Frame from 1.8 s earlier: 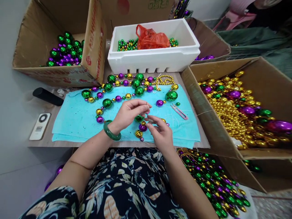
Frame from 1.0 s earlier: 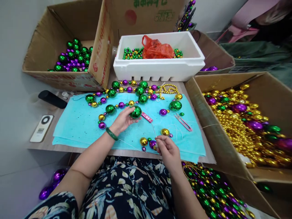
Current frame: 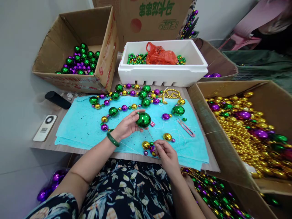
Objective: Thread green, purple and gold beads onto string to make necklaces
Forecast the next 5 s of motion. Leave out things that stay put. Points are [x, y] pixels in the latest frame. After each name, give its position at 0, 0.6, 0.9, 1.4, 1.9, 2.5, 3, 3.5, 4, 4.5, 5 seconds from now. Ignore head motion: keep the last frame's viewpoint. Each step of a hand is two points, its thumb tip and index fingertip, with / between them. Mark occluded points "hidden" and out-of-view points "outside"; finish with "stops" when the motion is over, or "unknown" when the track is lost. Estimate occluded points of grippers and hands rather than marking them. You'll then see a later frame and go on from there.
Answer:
large green bead: [143, 120] [152, 140] [155, 149] [169, 157] [177, 153] [162, 152] [144, 146] stops
small purple bead: [173, 141] [173, 141] [173, 141] [173, 141] [173, 141] [173, 141] [173, 141] [180, 137] [164, 113] [164, 115] [181, 149]
long needle with string: [151, 135] [148, 120] [155, 125] [221, 137] outside [255, 145] [228, 141] [234, 164] [174, 143] [169, 138] [181, 133]
left hand: [140, 116]/[145, 112] [154, 124]/[157, 129] [163, 121]/[167, 125] [163, 161]/[171, 149] [141, 146]/[141, 147] [166, 161]/[169, 153] [172, 138]/[170, 140] [179, 138]/[181, 140] [162, 113]/[166, 112] [163, 115]/[163, 112] [170, 137]/[175, 133]
right hand: [155, 143]/[154, 145] [159, 141]/[160, 134] [157, 141]/[153, 141] [203, 143]/[200, 143] [264, 160]/[266, 163] [232, 165]/[228, 161] [209, 158]/[208, 157] [239, 172]/[236, 169] [178, 157]/[174, 156] [174, 155]/[171, 155] [181, 154]/[178, 153]

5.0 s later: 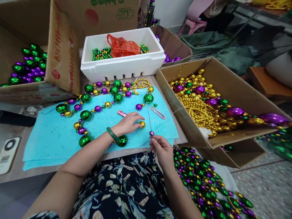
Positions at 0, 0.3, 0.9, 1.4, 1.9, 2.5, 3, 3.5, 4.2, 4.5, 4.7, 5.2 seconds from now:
small purple bead: [151, 133] [154, 135] [146, 139] [145, 136] [148, 134] [158, 131] [164, 130] [154, 132] [149, 129] [140, 126] hidden hidden
medium gold bead: [142, 125] [143, 121] [130, 106] [133, 109] [140, 110] [154, 126] [162, 125] [151, 127] [147, 124] [139, 122] [140, 126] [141, 126]
small green bead: [155, 105] [155, 105] [155, 105] [155, 105] [155, 105] [155, 105] [149, 103] [141, 101] [144, 116] [137, 116] [139, 124] hidden
long needle with string: [149, 119] [152, 124] [140, 128] [139, 126] [145, 124] [156, 116] [166, 113] [150, 116] [143, 108] [134, 106] [135, 103] [150, 83]
left hand: [142, 125]/[145, 121] [145, 124]/[147, 119] [128, 104]/[130, 105] [130, 108]/[132, 107] [141, 107]/[144, 106] [148, 118]/[154, 112] [158, 107]/[159, 108] [142, 100]/[143, 98] [139, 105]/[140, 106] [139, 108]/[139, 111] [140, 106]/[142, 110] [149, 119]/[153, 118]
right hand: [151, 138]/[150, 137] [155, 140]/[154, 139] [147, 142]/[147, 143] [145, 140]/[146, 141] [148, 137]/[148, 138] [158, 134]/[157, 135] [165, 134]/[162, 134] [156, 136]/[154, 136] [149, 132]/[148, 134] [140, 130]/[140, 128] [146, 122]/[146, 118] [151, 106]/[152, 110]

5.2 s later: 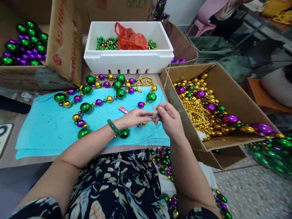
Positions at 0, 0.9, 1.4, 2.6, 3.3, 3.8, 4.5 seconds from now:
green, purple and gold bead necklace: [99, 102] [99, 102] [99, 102] [100, 103] [100, 103] [103, 98] [96, 102]
large green bead: [124, 133] [124, 133] [120, 127] [113, 126] [111, 127] [109, 125] [112, 118]
medium gold bead: [143, 123] hidden hidden [108, 116] [106, 115] [105, 114] hidden
long needle with string: [166, 82] hidden [151, 131] [151, 131] [151, 131] [151, 131] hidden
left hand: [153, 118]/[156, 118] [145, 117]/[144, 119] [124, 111]/[125, 114] [112, 104]/[115, 106] [110, 103]/[114, 106] [106, 96]/[110, 98] [127, 99]/[128, 104]
right hand: [158, 106]/[157, 109] [241, 87]/[239, 91] [165, 129]/[164, 133] [143, 111]/[143, 113] [141, 104]/[139, 105] [193, 30]/[184, 36] [122, 95]/[125, 102]

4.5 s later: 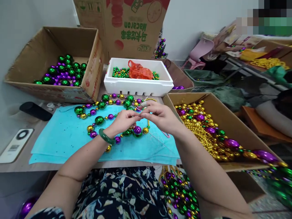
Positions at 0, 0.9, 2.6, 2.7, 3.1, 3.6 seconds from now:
green, purple and gold bead necklace: [110, 117] [111, 116] [102, 119] [103, 120] [110, 124] [109, 118]
large green bead: [127, 131] [126, 130] [86, 119] [93, 125] [109, 128] [103, 125]
medium gold bead: hidden hidden [85, 103] [102, 111] [117, 115] [106, 115]
left hand: [142, 117]/[142, 121] [138, 117]/[138, 121] [97, 73]/[98, 79] [116, 86]/[115, 92] [130, 96]/[131, 101] [120, 98]/[121, 103]
right hand: [142, 114]/[143, 119] [144, 119]/[145, 121] unknown

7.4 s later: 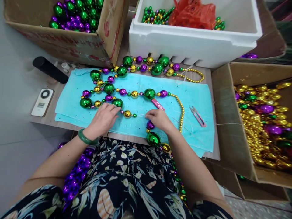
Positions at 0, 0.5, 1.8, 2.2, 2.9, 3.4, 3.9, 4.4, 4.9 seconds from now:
green, purple and gold bead necklace: [123, 92] [121, 92] [123, 91] [122, 91] [127, 89] [132, 89] [136, 88] stops
left hand: [117, 115]/[122, 109] [138, 113]/[144, 111] [147, 104]/[154, 91] [132, 103]/[129, 87] [137, 103]/[136, 88] [142, 103]/[141, 89] [146, 102]/[143, 90] [130, 103]/[126, 89] [121, 99]/[115, 93]

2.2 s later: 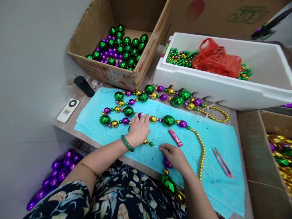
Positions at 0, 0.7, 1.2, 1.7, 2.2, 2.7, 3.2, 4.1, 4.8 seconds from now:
green, purple and gold bead necklace: [141, 116] [146, 115] [151, 115] [155, 115] [155, 116] [155, 116] [155, 116] [153, 115] [156, 115]
large green bead: [135, 129] [135, 129] [135, 129] [135, 129] [136, 129] [136, 129] [137, 129] [136, 129] [134, 136]
left hand: [150, 130]/[150, 114] [155, 131]/[156, 116] [160, 133]/[161, 118] [165, 133]/[164, 120] [149, 131]/[147, 116] [140, 124]/[134, 116] [142, 124]/[135, 116] [137, 128]/[132, 125] [133, 129]/[131, 131]
right hand: [161, 148]/[160, 151] [163, 148]/[160, 151] [161, 147]/[160, 151] [160, 146]/[160, 151] [160, 147]/[160, 151] [160, 146]/[161, 151] [160, 146]/[161, 152] [170, 142]/[171, 144] [164, 137]/[163, 140]

